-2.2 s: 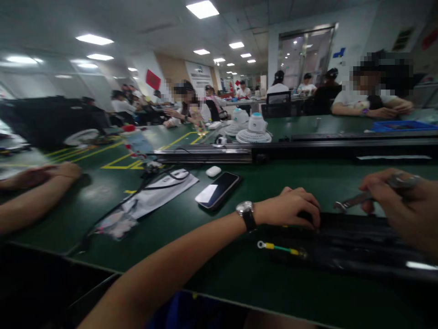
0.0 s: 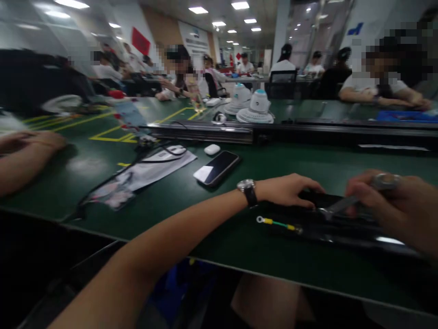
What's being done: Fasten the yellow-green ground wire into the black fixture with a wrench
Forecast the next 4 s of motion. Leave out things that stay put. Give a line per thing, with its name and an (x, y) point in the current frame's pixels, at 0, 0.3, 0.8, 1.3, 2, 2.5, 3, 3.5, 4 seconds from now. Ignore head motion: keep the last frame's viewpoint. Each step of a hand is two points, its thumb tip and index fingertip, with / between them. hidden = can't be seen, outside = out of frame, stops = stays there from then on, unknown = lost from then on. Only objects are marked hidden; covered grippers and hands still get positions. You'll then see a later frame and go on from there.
silver combination wrench: hidden (345, 203) (333, 212) (330, 222) (330, 219) (345, 214) (338, 194) (341, 208) (327, 214)

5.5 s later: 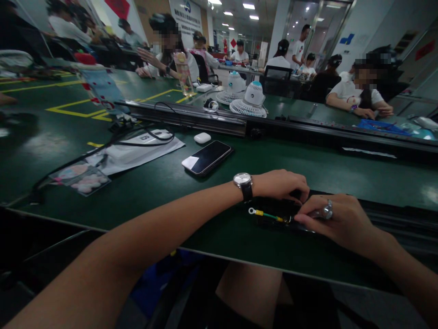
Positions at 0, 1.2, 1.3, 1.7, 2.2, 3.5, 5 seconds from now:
silver combination wrench: (316, 214) (316, 206) (323, 205) (316, 211) (322, 207) (317, 215) (319, 218)
left hand: (298, 203)/(304, 203) (302, 202)/(313, 199) (300, 202)/(311, 199) (298, 202)/(308, 202) (300, 203)/(306, 202) stops
right hand: (299, 217)/(302, 223) (306, 209)/(301, 213) (309, 209)/(304, 212) (301, 215)/(299, 218) (307, 210)/(305, 213) (304, 219)/(300, 222) (303, 220)/(304, 221)

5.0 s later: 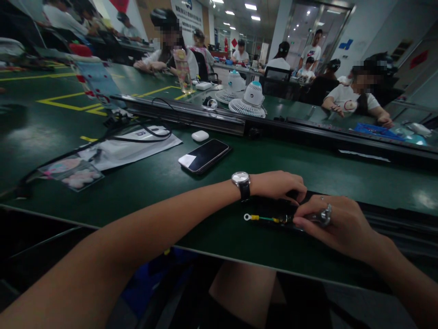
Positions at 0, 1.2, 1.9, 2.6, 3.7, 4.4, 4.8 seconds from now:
silver combination wrench: (313, 218) (314, 212) (314, 211) (306, 211) (309, 208) (317, 187) (316, 197)
left hand: (296, 204)/(300, 205) (295, 205)/(301, 203) (290, 202)/(300, 203) (294, 203)/(295, 203) (288, 204)/(291, 201) (288, 200)/(293, 201) (268, 183)/(270, 185)
right hand: (298, 220)/(299, 221) (300, 215)/(299, 216) (304, 210)/(300, 215) (293, 213)/(292, 218) (295, 209)/(297, 220) (326, 179)/(314, 189) (317, 193)/(311, 200)

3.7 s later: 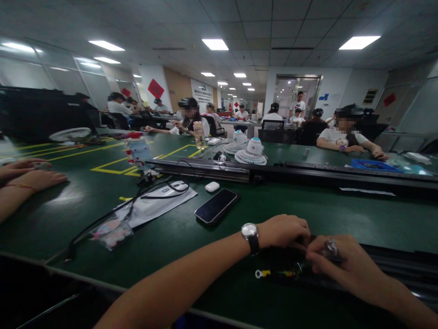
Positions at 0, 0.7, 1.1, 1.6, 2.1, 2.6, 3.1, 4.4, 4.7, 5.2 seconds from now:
silver combination wrench: (322, 254) (324, 232) (325, 242) (336, 226) (326, 226) (333, 237) (325, 258) (326, 264) (331, 259) (331, 262)
left hand: (305, 251)/(308, 247) (303, 246)/(309, 247) (280, 229)/(284, 231) (288, 232)/(289, 230) (297, 229)/(296, 226) (289, 230)/(294, 231) stops
right hand: (309, 256)/(313, 268) (329, 224)/(323, 234) (324, 238)/(322, 245) (339, 220)/(331, 224) (331, 222)/(324, 223) (329, 229)/(327, 239) (310, 265)/(313, 266) (314, 269)/(316, 271) (319, 263)/(320, 266) (319, 264)/(316, 266)

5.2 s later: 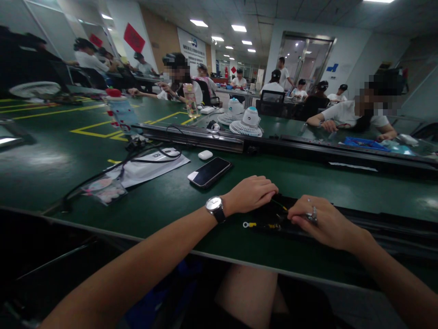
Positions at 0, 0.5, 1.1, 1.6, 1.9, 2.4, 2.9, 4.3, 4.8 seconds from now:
silver combination wrench: (305, 218) (304, 213) (303, 213) (298, 217) (298, 219) (307, 220) (299, 216) (303, 207) (293, 207)
right hand: (294, 219)/(291, 221) (292, 217)/(292, 218) (295, 214)/(293, 218) (287, 220)/(291, 221) (286, 225)/(290, 225) (298, 220)/(298, 224) (287, 220)/(291, 220) (296, 206)/(300, 210) (284, 218)/(288, 212)

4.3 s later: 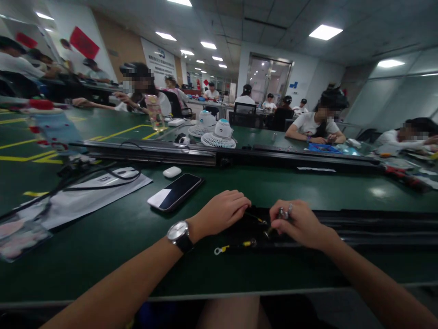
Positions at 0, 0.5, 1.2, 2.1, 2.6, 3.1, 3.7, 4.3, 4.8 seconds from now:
silver combination wrench: (277, 222) (269, 222) (270, 218) (265, 218) (266, 211) (268, 208) (266, 211) (265, 219) (264, 223)
left hand: (247, 208)/(251, 209) (245, 206)/(249, 208) (245, 206)/(249, 209) (246, 230)/(250, 221) (247, 228)/(249, 228) (246, 218)/(247, 219) (243, 225)/(250, 216) (248, 231)/(251, 224) (250, 231)/(252, 224)
right hand: (270, 223)/(274, 225) (260, 236)/(265, 229) (265, 226)/(265, 225) (261, 220)/(260, 222) (261, 216)/(261, 216) (263, 210)/(263, 212) (261, 215)/(261, 215) (262, 224)/(262, 224) (260, 229)/(260, 228)

